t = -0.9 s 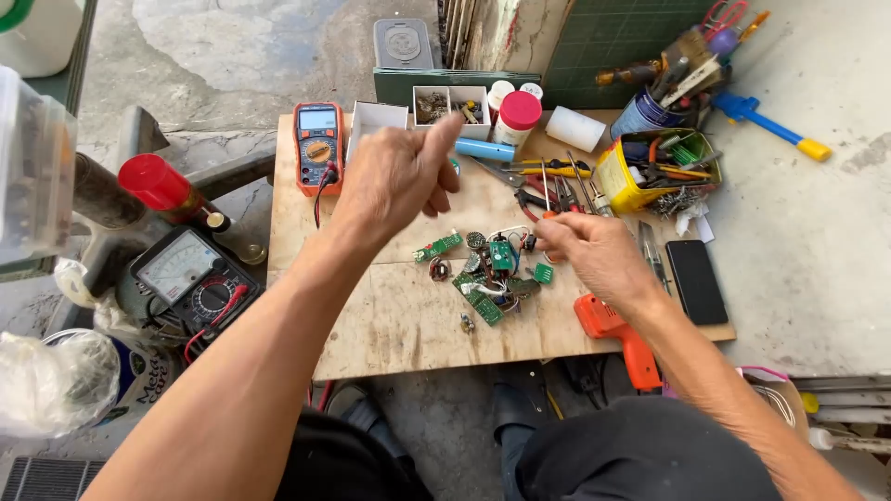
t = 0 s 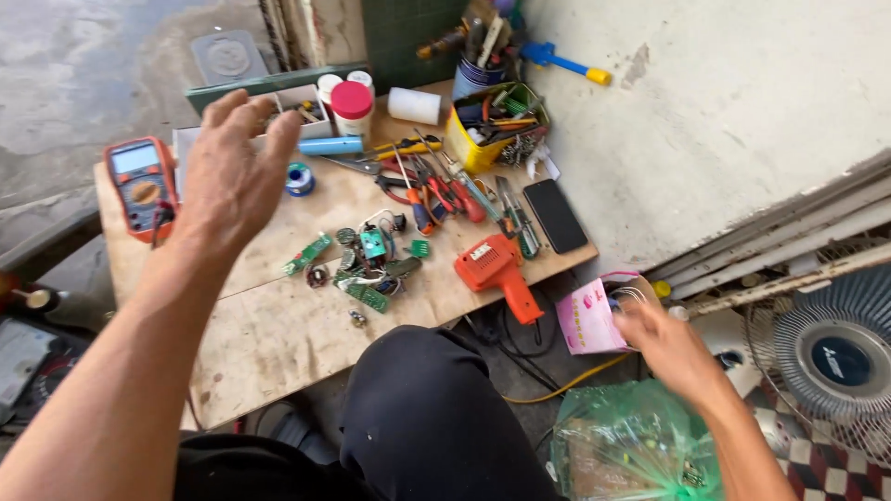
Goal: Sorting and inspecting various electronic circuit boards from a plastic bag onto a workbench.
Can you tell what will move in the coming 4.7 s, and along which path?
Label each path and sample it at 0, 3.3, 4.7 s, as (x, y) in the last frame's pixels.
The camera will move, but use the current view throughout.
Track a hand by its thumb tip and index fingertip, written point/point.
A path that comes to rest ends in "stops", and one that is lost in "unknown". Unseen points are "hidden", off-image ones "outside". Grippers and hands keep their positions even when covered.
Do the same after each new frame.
green plastic bag of circuit boards: (633, 445) hidden outside
red and black test leads: (163, 451) (163, 451) outside
left hand: (295, 111)/(271, 99) (291, 206)/(293, 184) outside

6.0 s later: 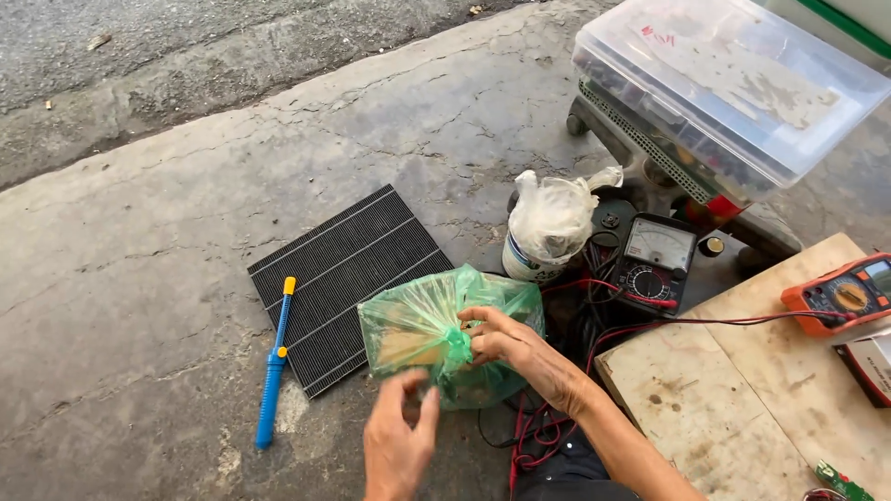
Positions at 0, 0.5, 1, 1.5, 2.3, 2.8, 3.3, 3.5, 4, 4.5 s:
green plastic bag of circuit boards: (448, 334) (452, 339) (453, 346) (461, 354) (450, 359) (442, 349) (451, 355) (451, 354) (438, 359) (442, 362)
brown circuit board with copper coil: hidden hidden hidden (425, 370) (425, 370) (425, 370) (447, 372) hidden hidden hidden
left hand: (449, 401)/(438, 376) (444, 347)/(447, 337) (463, 368)/(469, 347) (389, 355)/(387, 357) (351, 375)/(350, 363) (388, 371)/(390, 371) (438, 390)/(468, 371) (420, 371)/(414, 362) (381, 360)/(380, 373) (386, 365)/(382, 361)
right hand: (478, 344)/(455, 323) (473, 353)/(457, 330) (487, 320)/(492, 336) (545, 335)/(560, 345) (484, 355)/(476, 303) (487, 337)/(481, 286) (531, 372)/(517, 317) (532, 355)/(514, 305) (502, 352)/(490, 294) (447, 371)/(458, 383)

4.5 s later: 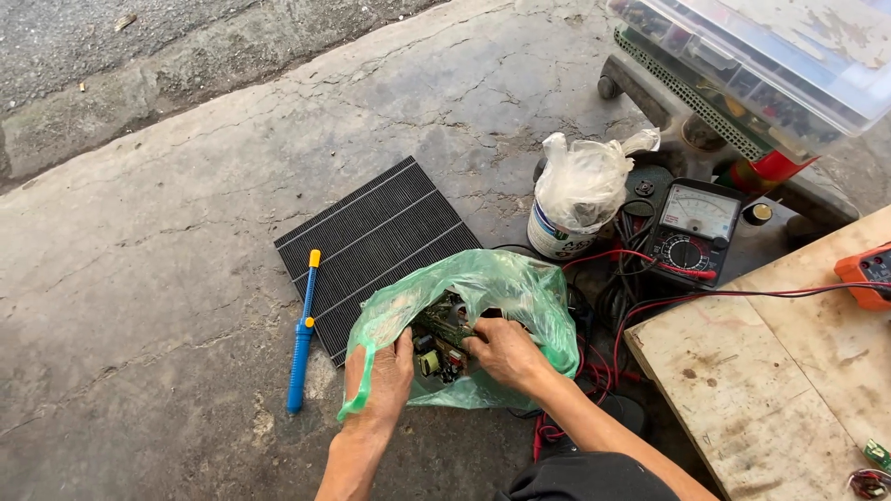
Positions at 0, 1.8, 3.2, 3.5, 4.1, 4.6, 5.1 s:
green plastic bag of circuit boards: (462, 331) (451, 310) (456, 326) (449, 328) (453, 326) (471, 287) (471, 287)
brown circuit board with copper coil: hidden hidden (498, 334) (516, 323) (736, 365) (730, 350) (730, 350)
circuit board with grey ribbon cable and LCD: hidden hidden hidden hidden (439, 334) (431, 288) (443, 196)
left hand: (407, 334)/(403, 329) (399, 318)/(411, 321) (412, 335)/(408, 306) (427, 315)/(427, 305) (406, 278)/(418, 292) (422, 255)/(428, 242) (349, 243)/(387, 220)
right hand: (468, 340)/(478, 352) (506, 268)/(483, 203) (527, 323)/(500, 283) (553, 325)/(545, 273) (778, 396)/(811, 390) (737, 369)/(764, 352) (581, 302)/(540, 302)

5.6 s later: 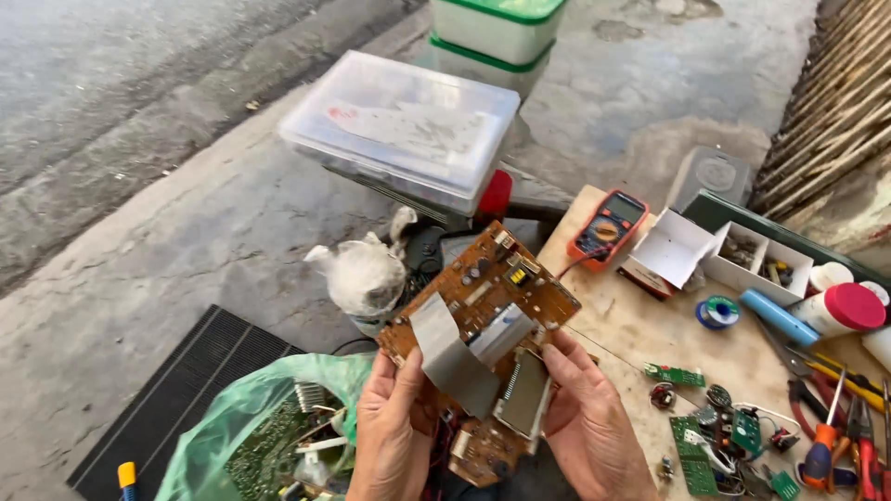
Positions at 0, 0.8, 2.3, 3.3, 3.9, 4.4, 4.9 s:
circuit board with grey ribbon cable and LCD: (476, 320) (529, 340) (589, 382) (578, 396) (584, 397) stops
left hand: (412, 352)/(408, 332) (494, 357)/(489, 336) (564, 353)/(568, 350) (543, 369)/(544, 372) (541, 370)/(542, 373) (605, 386)/(604, 355) (608, 395)/(598, 368)
right hand: (549, 354)/(542, 327) (594, 339)/(584, 340) (638, 382)/(620, 364) (609, 396)/(604, 373) (596, 402)/(609, 382) (573, 446)/(624, 383) (573, 433)/(624, 381)

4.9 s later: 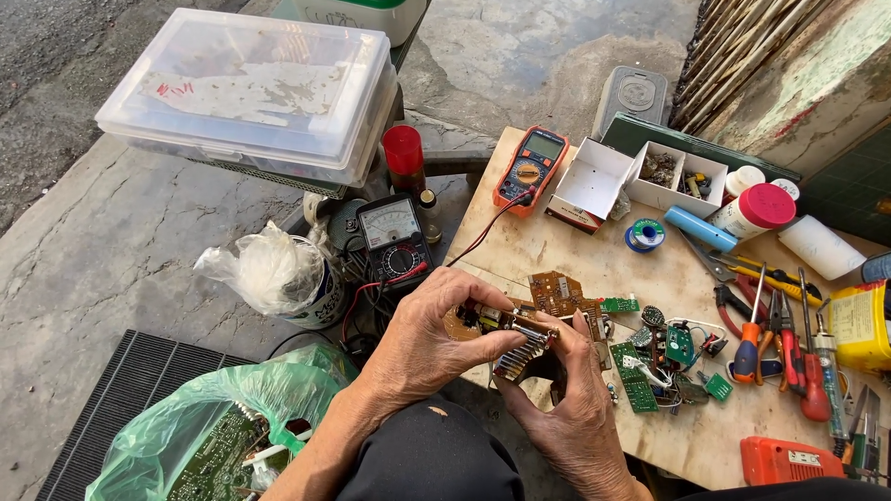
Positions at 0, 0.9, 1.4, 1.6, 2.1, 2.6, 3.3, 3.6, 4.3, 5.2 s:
brown circuit board with copper coil: (557, 298) (557, 298) (492, 331) (504, 357) (560, 420) (605, 401) (560, 333) (544, 331) (540, 325) (530, 327)
circuit board with grey ribbon cable and LCD: (508, 338) (337, 352) (338, 353) (431, 307) (499, 286) (498, 290) (499, 276) stops
left hand: (518, 338)/(504, 313) (288, 333)/(298, 325) (280, 298)/(310, 308) (373, 277)/(382, 284) (470, 288)/(462, 286) (475, 300)/(448, 308) (502, 355)/(508, 349) (513, 362)/(515, 352) (510, 360)/(506, 343) (509, 360)/(505, 345)
right hand: (500, 380)/(541, 319) (541, 337)/(536, 321) (502, 313)/(507, 297) (510, 326)/(510, 319) (541, 413)/(544, 409) (582, 421)/(586, 416) (570, 365)/(564, 358) (582, 362)/(570, 351) (584, 360)/(578, 345) (576, 364)/(574, 345)

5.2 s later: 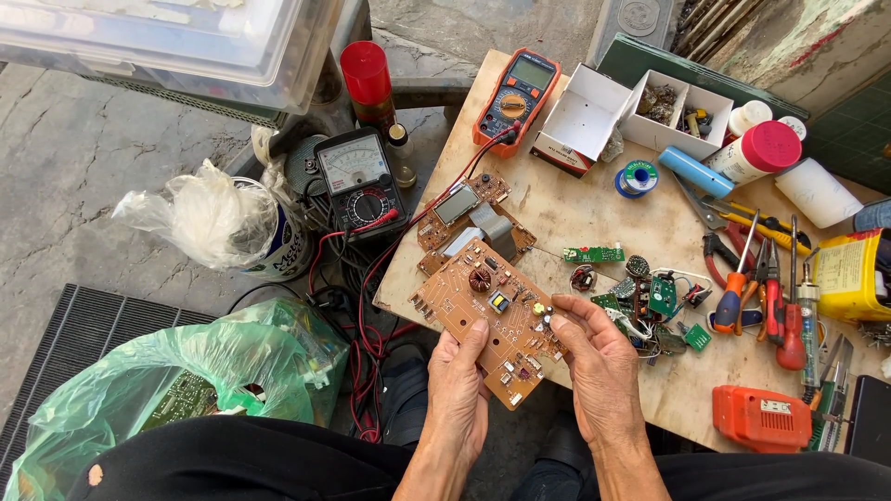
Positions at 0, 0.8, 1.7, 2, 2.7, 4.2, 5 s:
brown circuit board with copper coil: (491, 317) (491, 314) (490, 312) (490, 312) (491, 315) (396, 326) (427, 286)
circuit board with grey ribbon cable and LCD: (473, 227) (473, 227) (473, 227) (473, 227) (473, 227) (480, 229) (538, 223)
left hand: (482, 318)/(479, 301) (484, 320)/(481, 300) (483, 320)/(480, 299) (484, 320)/(479, 299) (484, 321)/(480, 301) (390, 334)/(395, 336) (409, 305)/(402, 308)
right hand: (554, 320)/(553, 301) (555, 320)/(554, 300) (553, 320)/(553, 300) (554, 320)/(553, 300) (553, 322)/(553, 302) (444, 284)/(447, 258) (514, 278)/(527, 252)

